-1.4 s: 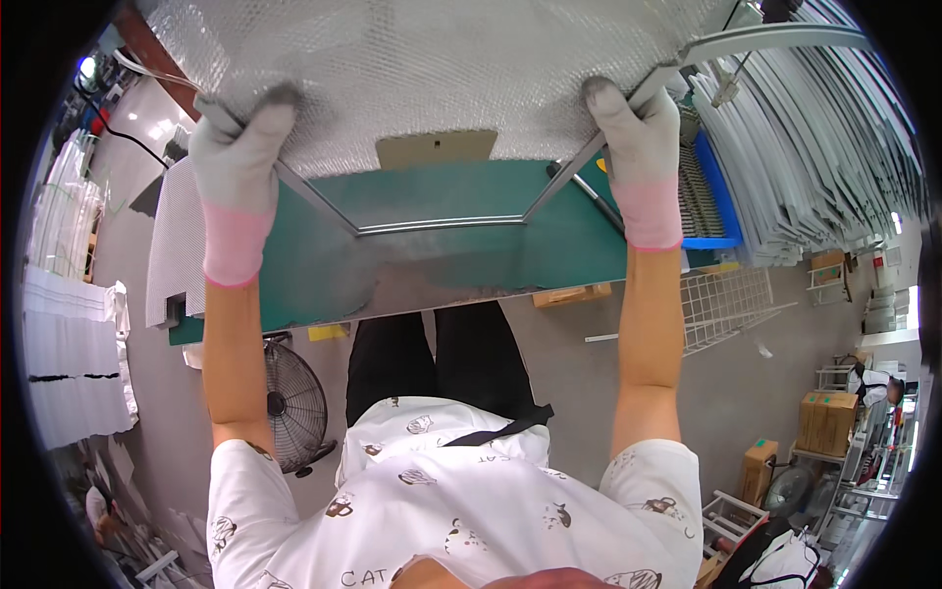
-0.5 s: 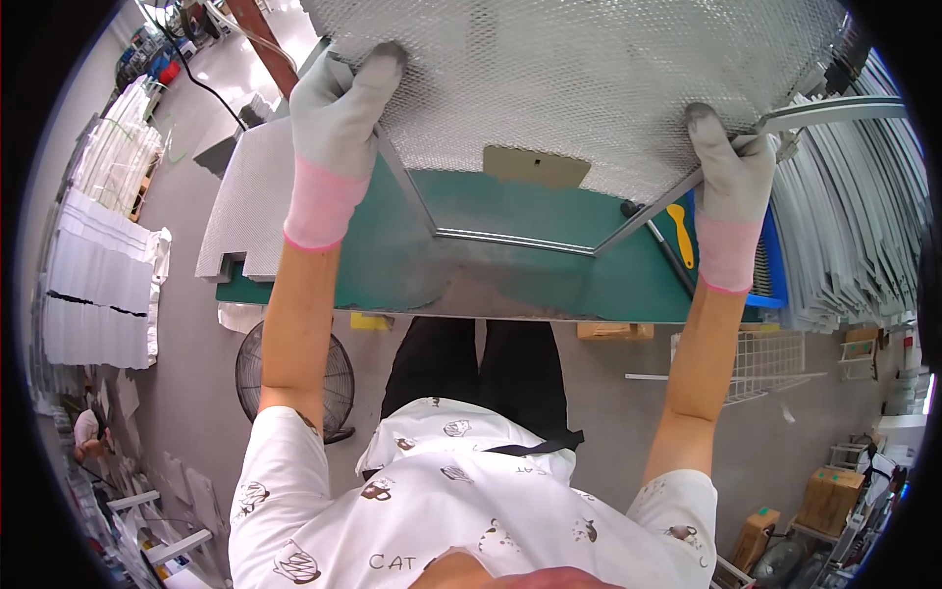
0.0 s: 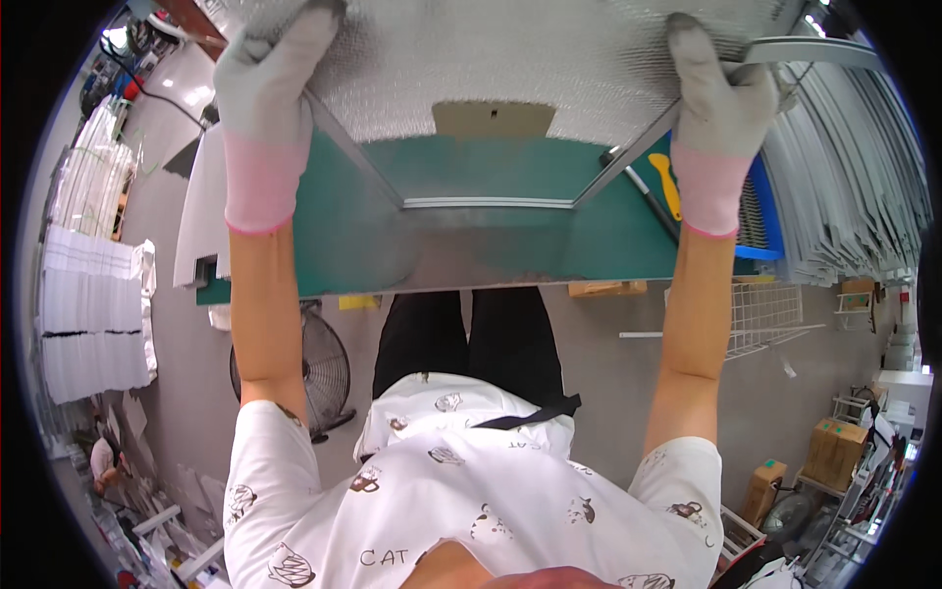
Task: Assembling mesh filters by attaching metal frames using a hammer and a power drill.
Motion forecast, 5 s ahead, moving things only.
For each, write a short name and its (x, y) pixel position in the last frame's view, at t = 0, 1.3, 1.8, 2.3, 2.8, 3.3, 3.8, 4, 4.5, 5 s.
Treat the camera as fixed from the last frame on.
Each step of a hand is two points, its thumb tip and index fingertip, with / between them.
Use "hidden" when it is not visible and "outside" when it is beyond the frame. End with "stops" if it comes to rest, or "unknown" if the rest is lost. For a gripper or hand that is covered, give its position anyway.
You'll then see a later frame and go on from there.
metal-framed mesh filter: (497, 52) (491, 135) (492, 106) (505, 99) (491, 124) (485, 128) (499, 117) (486, 124) (487, 115) (494, 118)
left hand: (313, 30)/(324, 7) (394, 161)/(392, 149) (402, 157)/(396, 150) (344, 51)/(334, 31) (344, 130)/(347, 95) (379, 170)/(372, 137) (426, 210)/(421, 171) (418, 214)/(412, 178) (385, 136)/(381, 119) (395, 148)/(393, 130)
right hand: (679, 48)/(681, 10) (596, 164)/(598, 155) (578, 164)/(579, 155) (579, 154)/(588, 145) (573, 170)/(577, 163) (580, 171)/(588, 168) (578, 152)/(587, 146) (575, 155)/(580, 150) (547, 193)/(563, 170) (561, 204)/(567, 184)

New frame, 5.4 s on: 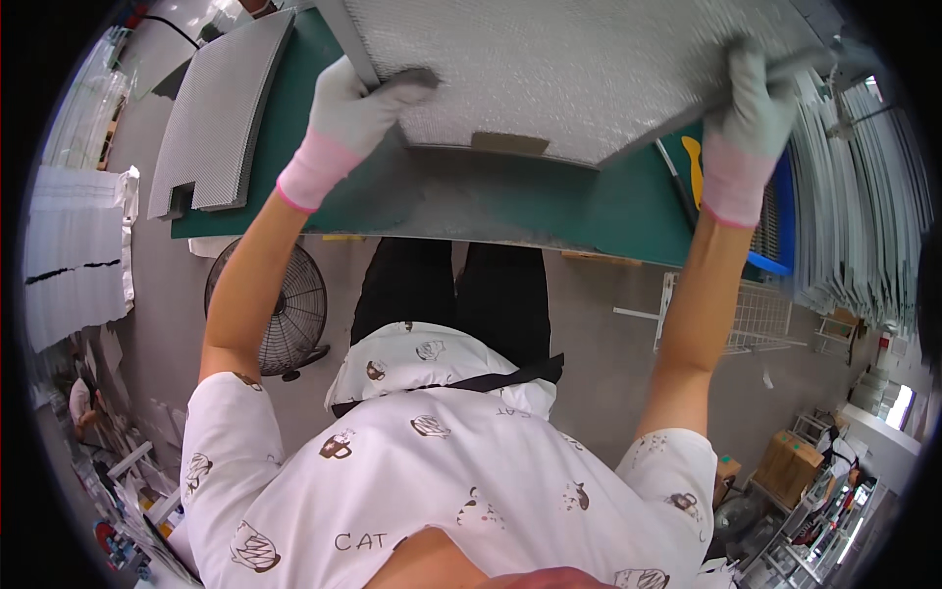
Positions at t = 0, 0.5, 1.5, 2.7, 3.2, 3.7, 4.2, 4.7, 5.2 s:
metal-framed mesh filter: (537, 71) (473, 199) (476, 95) (551, 34) (545, 15) (557, 2) (526, 4) outside outside
left hand: (427, 83)/(427, 63) (412, 148)/(423, 130) (409, 145)/(416, 124) outside outside unknown
right hand: (735, 60)/(742, 45) (722, 238)/(723, 220) (711, 223)/(729, 181) (734, 15)/(725, 17) unknown

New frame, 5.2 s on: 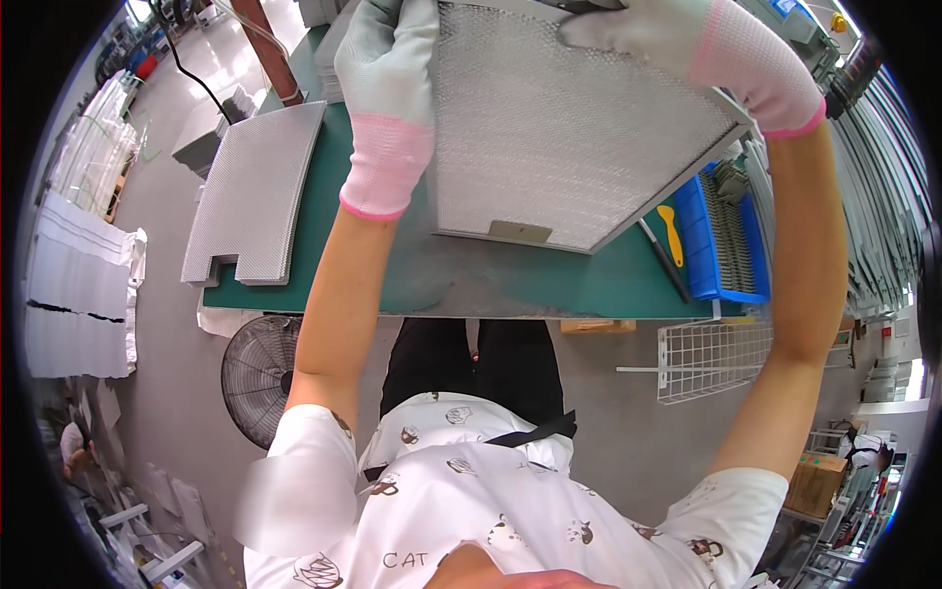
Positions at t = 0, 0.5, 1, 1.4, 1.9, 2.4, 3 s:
metal-framed mesh filter: (552, 130) (548, 130) (538, 148) (533, 172) (426, 139) (438, 124) (428, 127)
black-handled hammer: (659, 253) (659, 253) (659, 253) (659, 253) (659, 253) (601, 196) (687, 158)
left hand: outside outside (455, 34)/(451, 12) (413, 62)/(402, 55) (551, 169)/(536, 122) (569, 125)/(538, 86) (564, 126)/(533, 89)
right hand: (576, 32)/(537, 12) (586, 41)/(526, 21) (609, 84)/(574, 63) (541, 68)/(525, 45) (601, 240)/(609, 208) (616, 218)/(617, 186) (679, 187)/(679, 156)

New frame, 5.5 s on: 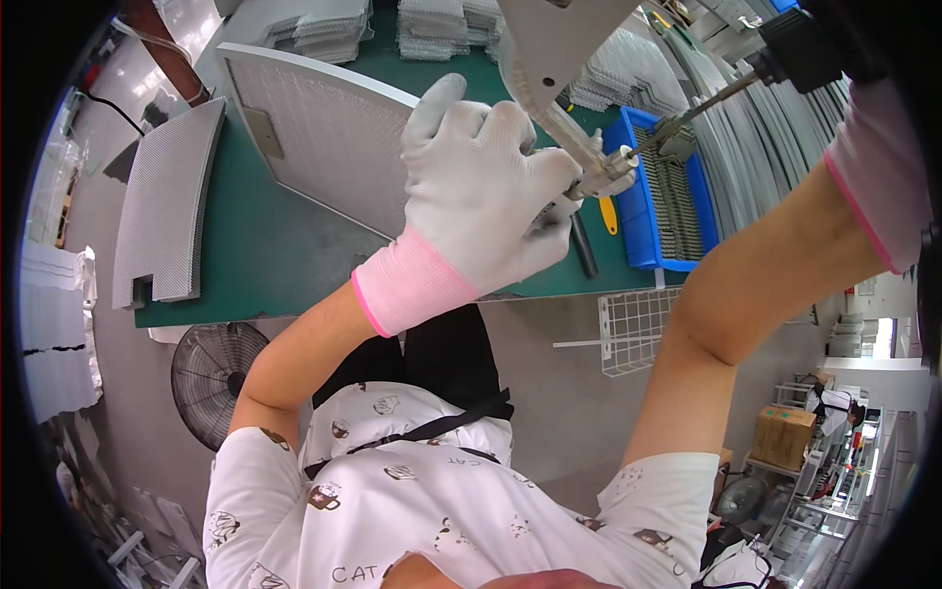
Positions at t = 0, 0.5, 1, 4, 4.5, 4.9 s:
metal-framed mesh filter: (353, 147) (351, 146) (349, 152) (421, 312) (416, 324) (419, 307)
orange and black power drill: hidden hidden (811, 62) hidden hidden (610, 94)
left hand: (545, 203)/(552, 183) (545, 219)/(555, 194) (565, 205)/(576, 187) (420, 309)/(408, 286) (408, 325)/(400, 303) (415, 311)/(410, 288)

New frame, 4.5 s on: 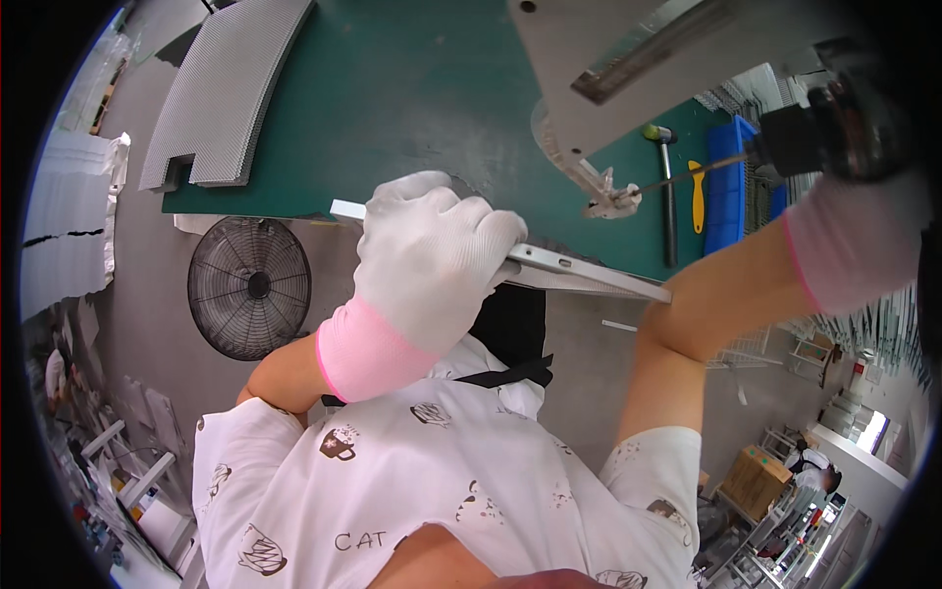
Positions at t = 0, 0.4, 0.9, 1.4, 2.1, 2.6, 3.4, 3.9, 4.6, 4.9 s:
metal-framed mesh filter: (515, 265) (520, 247) (526, 250) (512, 237) (529, 259) outside (484, 147) (507, 143) (522, 143) (502, 129)
black-handled hammer: (668, 191) (668, 191) (668, 191) (668, 191) (668, 191) (668, 191) (669, 180) (673, 218) (691, 211) (672, 205)
orange and black power drill: hidden (838, 134) (827, 117) (758, 114) (723, 83) hidden hidden hidden hidden hidden
left hand: (502, 263)/(506, 238) (512, 249)/(520, 224) (517, 235)/(527, 208) (549, 229)/(563, 213) (528, 248)/(547, 206) (361, 46)/outside (357, 223)/(349, 190) (410, 227)/(381, 189) (394, 226)/(393, 201) (411, 234)/(398, 205)

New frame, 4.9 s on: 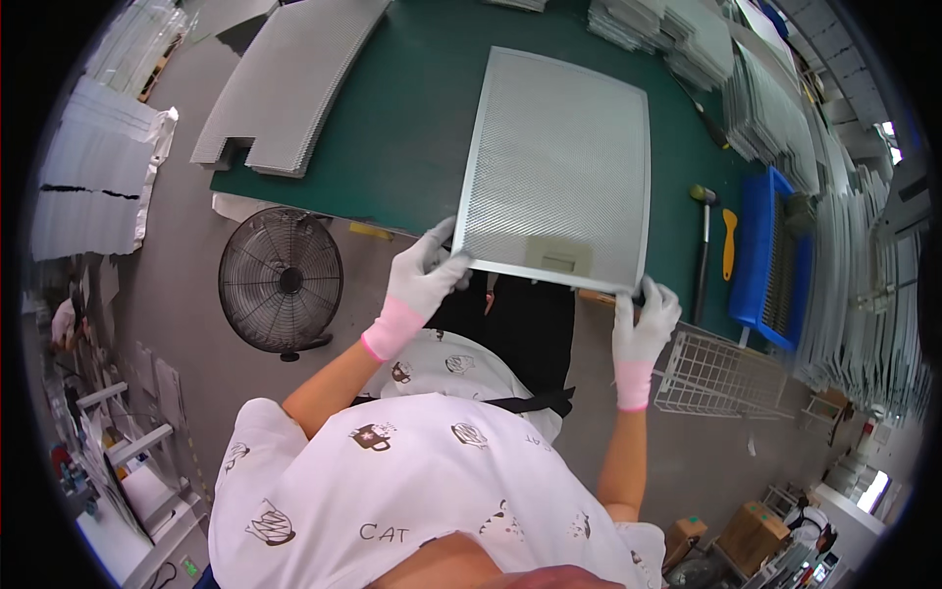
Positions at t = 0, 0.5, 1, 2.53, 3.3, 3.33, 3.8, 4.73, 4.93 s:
metal-framed mesh filter: (559, 165) (691, 81) hidden hidden hidden hidden hidden hidden hidden
notched mesh sheet: hidden hidden hidden (257, 51) (285, 82) (283, 83) (281, 85) (262, 66) (272, 66)
left hand: (464, 253)/(452, 224) (506, 300)/(501, 227) (480, 197)/(476, 139) (189, 69)/(195, 52) (207, 88)/(213, 97) (206, 90)/(212, 99) (200, 92)/(208, 104) (183, 105)/(187, 95) (180, 107)/(193, 84)
right hand: (626, 295)/(645, 281) (671, 319)/(657, 294) unknown

